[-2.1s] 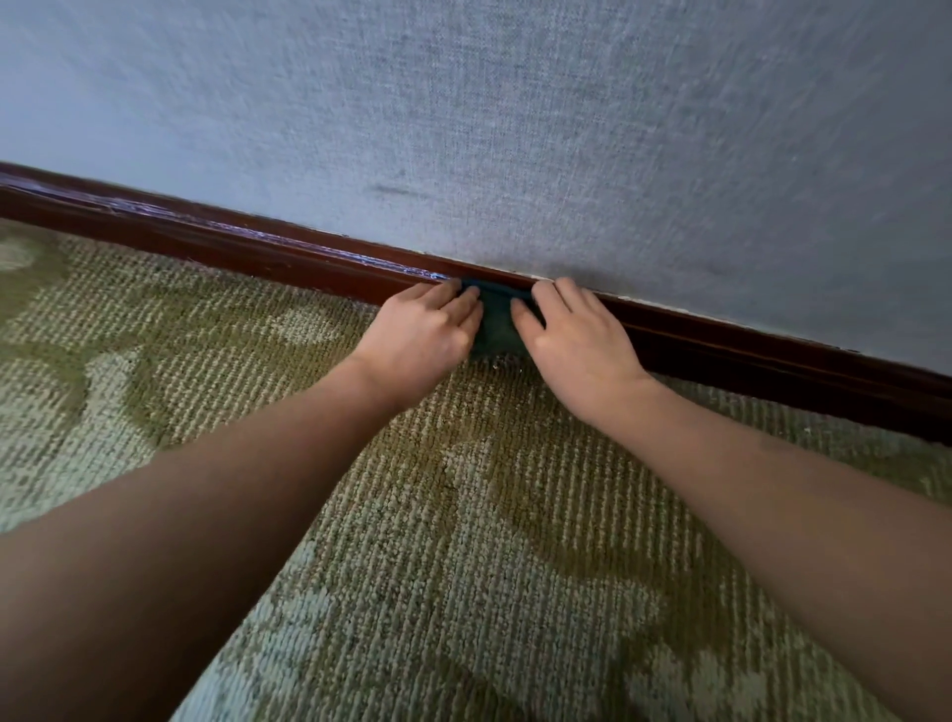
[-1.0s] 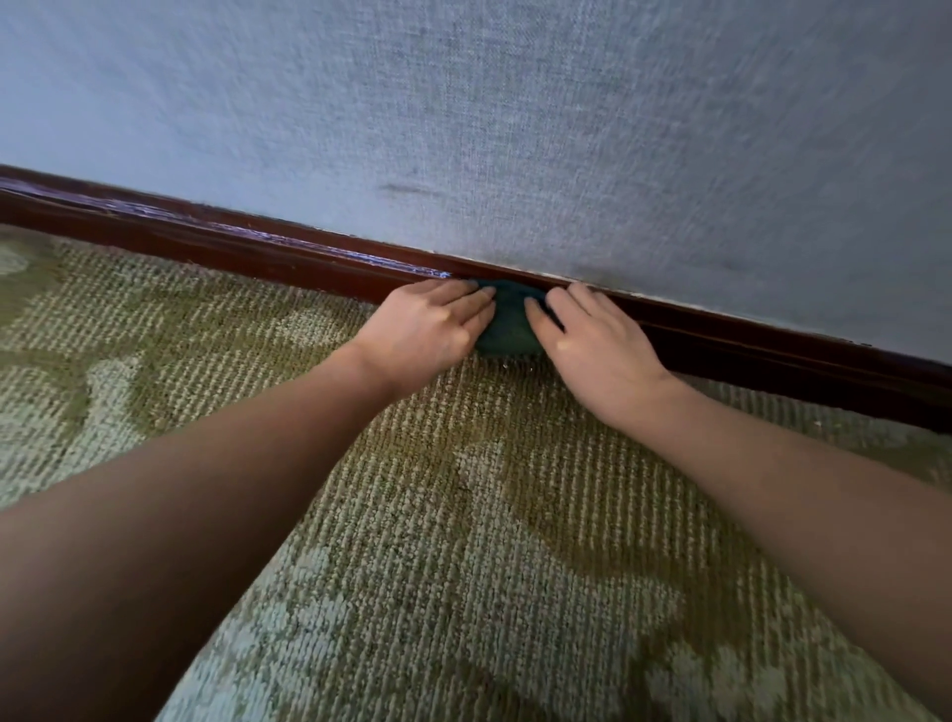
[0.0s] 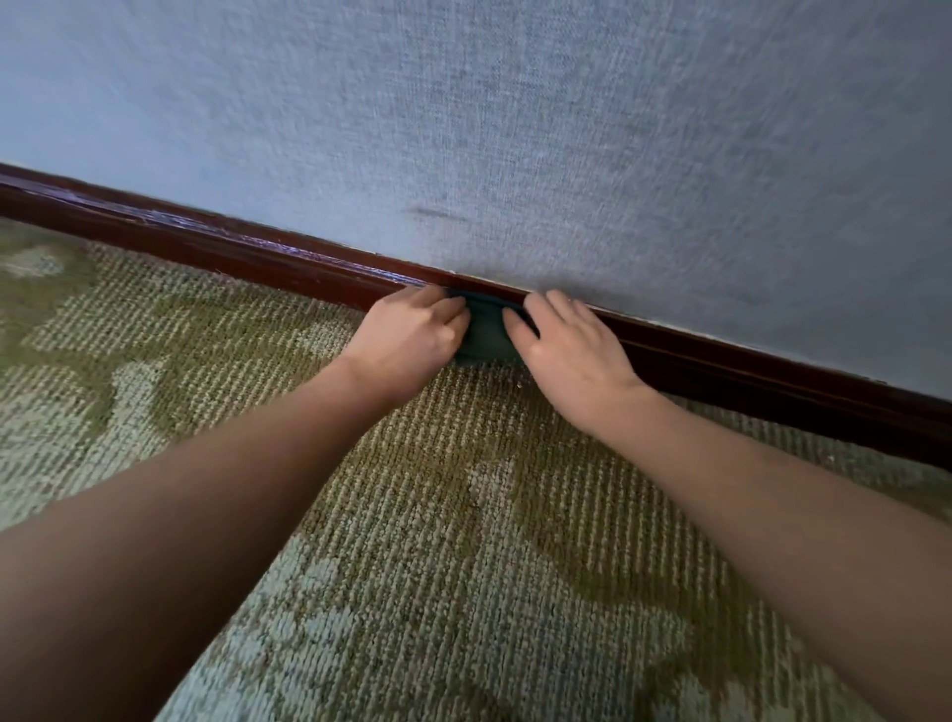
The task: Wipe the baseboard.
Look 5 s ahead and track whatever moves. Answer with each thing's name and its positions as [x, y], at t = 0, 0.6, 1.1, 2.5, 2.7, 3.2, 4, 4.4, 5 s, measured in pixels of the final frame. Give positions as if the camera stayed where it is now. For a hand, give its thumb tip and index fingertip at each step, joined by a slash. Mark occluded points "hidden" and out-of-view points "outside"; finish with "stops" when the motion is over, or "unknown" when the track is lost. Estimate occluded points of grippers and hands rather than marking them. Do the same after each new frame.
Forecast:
dark green cloth: [486, 327] [480, 327] [485, 334] [446, 322] [448, 319] [443, 316] [441, 318] [441, 318] [424, 314]
left hand: [427, 343]/[447, 323] [431, 329]/[451, 322] [436, 341]/[460, 330] [403, 355]/[427, 329] [408, 353]/[429, 330] [412, 313]/[438, 292] [403, 332]/[426, 318] [395, 349]/[421, 326] [373, 353]/[402, 329]
right hand: [546, 341]/[511, 290] [548, 357]/[528, 311] [558, 347]/[504, 308] [484, 336]/[469, 307] [491, 346]/[474, 315] [483, 333]/[469, 309] [491, 347]/[474, 304] [496, 355]/[479, 306] [455, 330]/[432, 276]

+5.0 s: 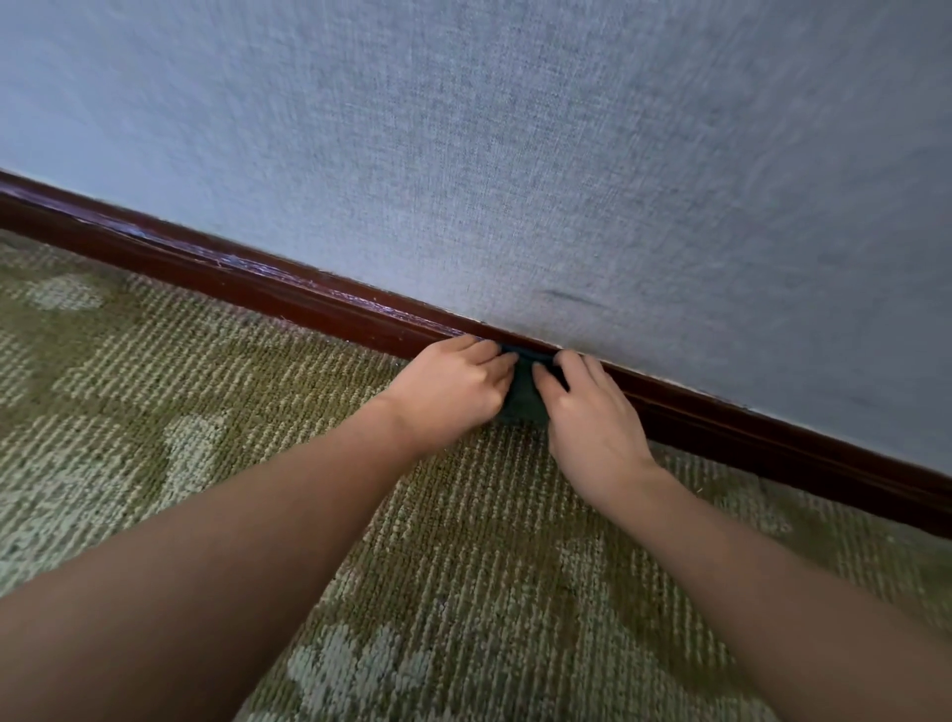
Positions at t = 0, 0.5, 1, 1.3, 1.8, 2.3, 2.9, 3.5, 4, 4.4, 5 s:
dark green cloth: [525, 386] [503, 378] [502, 375] [503, 378] [502, 378] [501, 378] [502, 381] [497, 376] [484, 369] [483, 369] [454, 362]
left hand: [470, 423]/[499, 399] [447, 398]/[480, 374] [446, 424]/[479, 399] [462, 413]/[490, 387] [465, 390]/[496, 357] [467, 382]/[503, 348] [458, 419]/[484, 392] [461, 389]/[471, 387] [448, 392]/[453, 393] [445, 386]/[453, 388] [422, 381]/[436, 377]
right hand: [558, 404]/[534, 347] [539, 397]/[510, 341] [534, 394]/[508, 340] [532, 391]/[508, 340] [531, 396]/[506, 340] [535, 403]/[505, 341] [535, 397]/[507, 340] [528, 395]/[501, 341] [516, 383]/[501, 345] [514, 381]/[496, 334] [483, 374]/[463, 321]

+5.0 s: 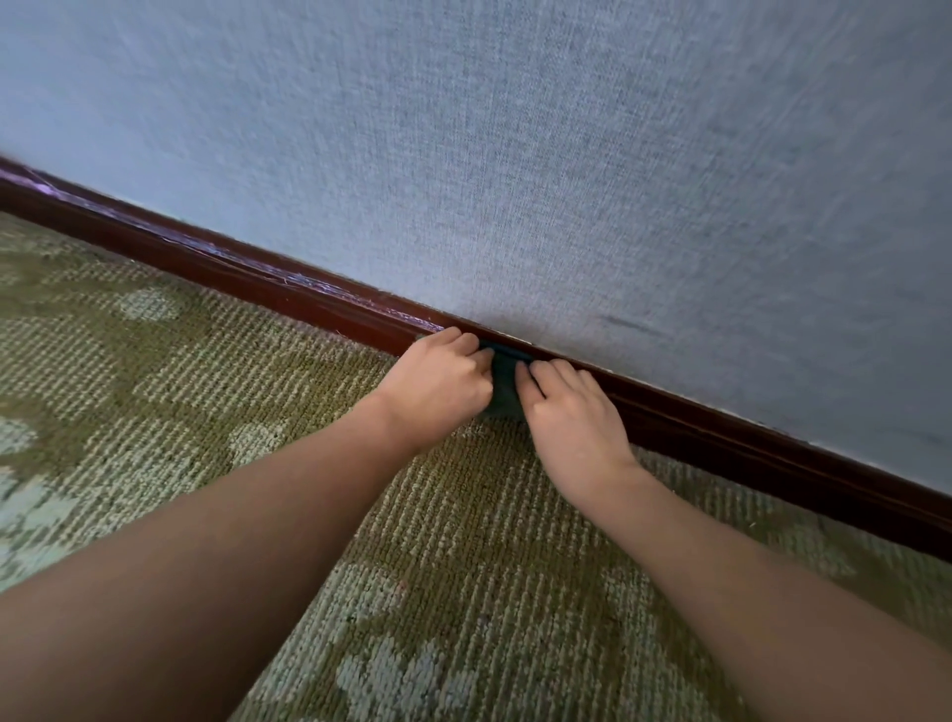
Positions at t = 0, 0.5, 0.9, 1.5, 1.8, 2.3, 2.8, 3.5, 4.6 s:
dark green cloth: [504, 383] [494, 377] [469, 368] [449, 352] [434, 358] [438, 360] [467, 371] [468, 370] [416, 350]
left hand: [473, 400]/[485, 397] [440, 400]/[463, 384] [413, 386]/[444, 365] [401, 359]/[418, 342] [377, 378]/[407, 352] [389, 378]/[410, 355] [408, 385]/[440, 358] [398, 394]/[438, 359] [378, 345]/[408, 323]
right hand: [534, 395]/[514, 343] [541, 405]/[521, 356] [512, 384]/[492, 340] [480, 392]/[472, 379] [476, 379]/[448, 321] [476, 375]/[452, 330] [535, 432]/[507, 370] [525, 409]/[498, 358] [457, 372]/[424, 324]

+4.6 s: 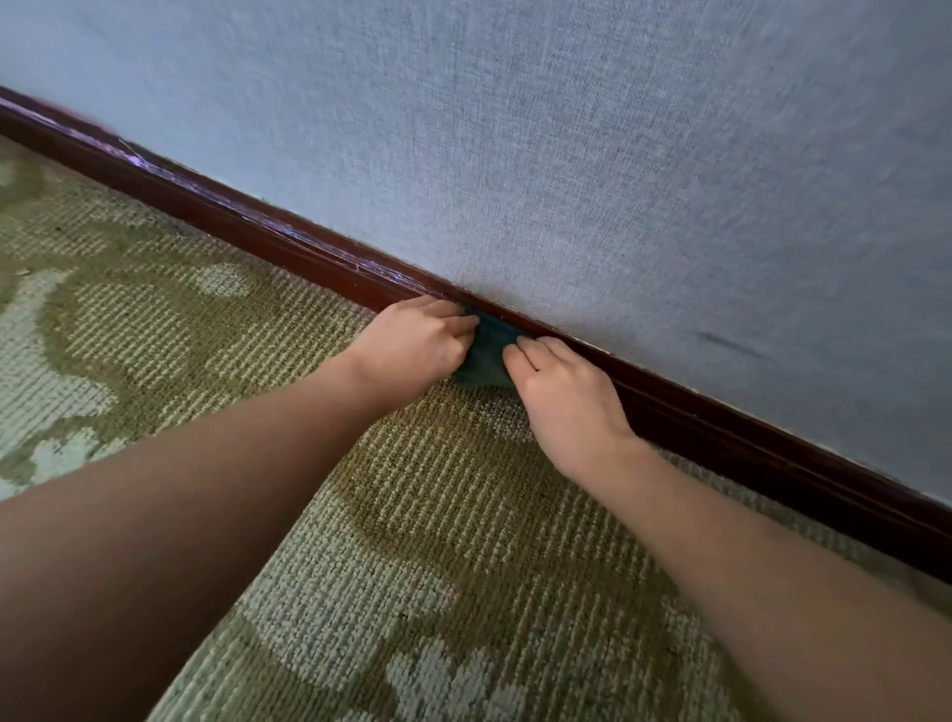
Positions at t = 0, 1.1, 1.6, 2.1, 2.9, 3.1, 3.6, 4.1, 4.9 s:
dark green cloth: [486, 350] [499, 361] [492, 368] [502, 375] [510, 359] [513, 353] [477, 350] [468, 344] [460, 339]
left hand: [448, 341]/[479, 320] [431, 364]/[470, 343] [424, 386]/[462, 357] [447, 380]/[491, 350] [439, 354]/[477, 328] [445, 350]/[482, 331] [410, 347]/[444, 328] [426, 334]/[460, 322] [416, 317]/[420, 327]
right hand: [528, 377]/[497, 324] [555, 393]/[522, 340] [535, 387]/[501, 341] [548, 397]/[520, 352] [564, 395]/[542, 362] [568, 381]/[552, 361] [539, 374]/[501, 324] [518, 363]/[496, 336] [516, 388]/[497, 334]

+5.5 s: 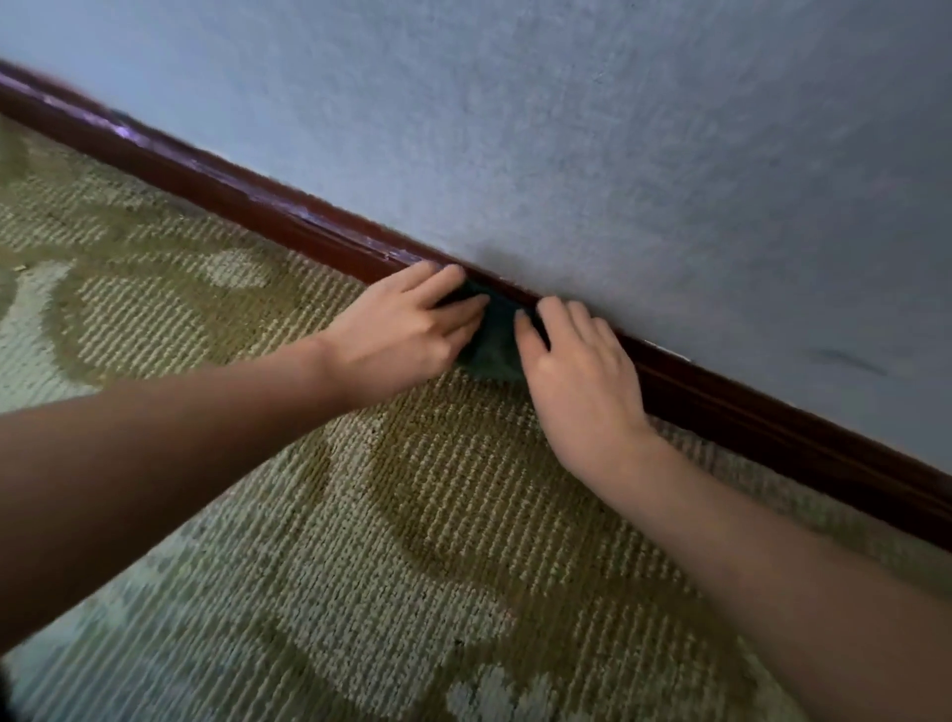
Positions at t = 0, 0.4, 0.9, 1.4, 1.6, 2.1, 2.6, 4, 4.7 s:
dark green cloth: [495, 333] [497, 340] [476, 330] [511, 336] [480, 324] [463, 325] [456, 321] [399, 302] [437, 316]
left hand: [457, 326]/[466, 317] [443, 337]/[473, 315] [441, 308]/[461, 302] [466, 319]/[487, 313] [437, 313]/[461, 299] [430, 306]/[449, 301] [414, 308]/[426, 294] [367, 291]/[392, 263] [410, 307]/[426, 282]
right hand: [546, 346]/[529, 322] [552, 383]/[542, 320] [513, 377]/[508, 310] [570, 377]/[550, 313] [532, 351]/[522, 298] [507, 348]/[502, 298] [515, 373]/[500, 304] [438, 322]/[431, 270] [471, 329]/[459, 284]

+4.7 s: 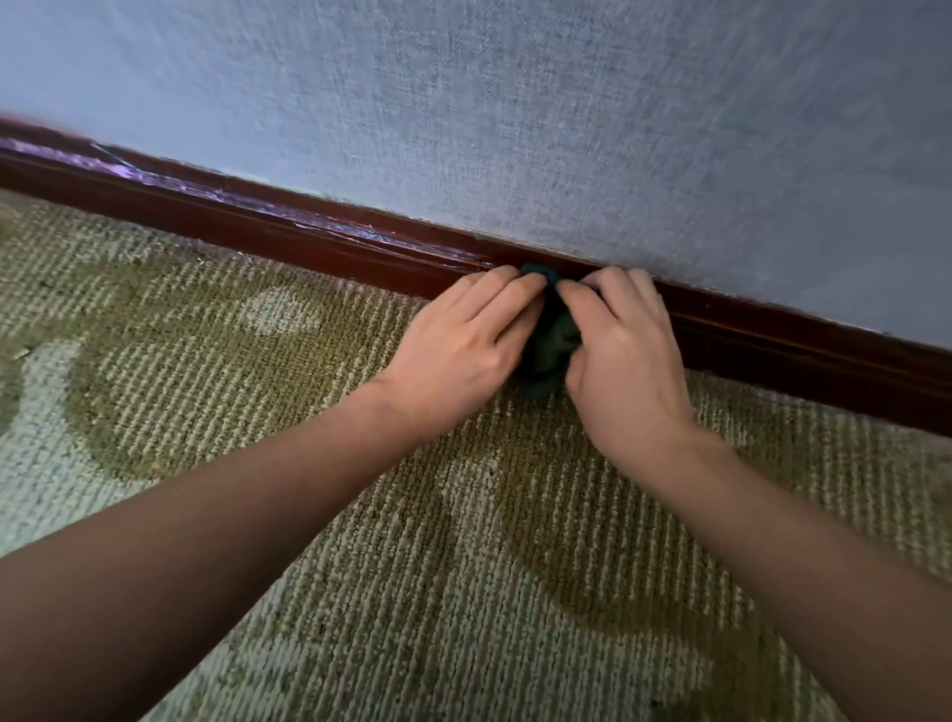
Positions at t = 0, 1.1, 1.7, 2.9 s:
dark green cloth: [550, 327] [508, 310] [516, 315] [480, 283]
left hand: [514, 322]/[530, 290] [466, 288]/[457, 275] [481, 267]/[484, 281] [454, 268]/[456, 266]
right hand: [598, 336]/[573, 286] [575, 325]/[539, 273] [565, 334]/[520, 300] [521, 300]/[507, 288]

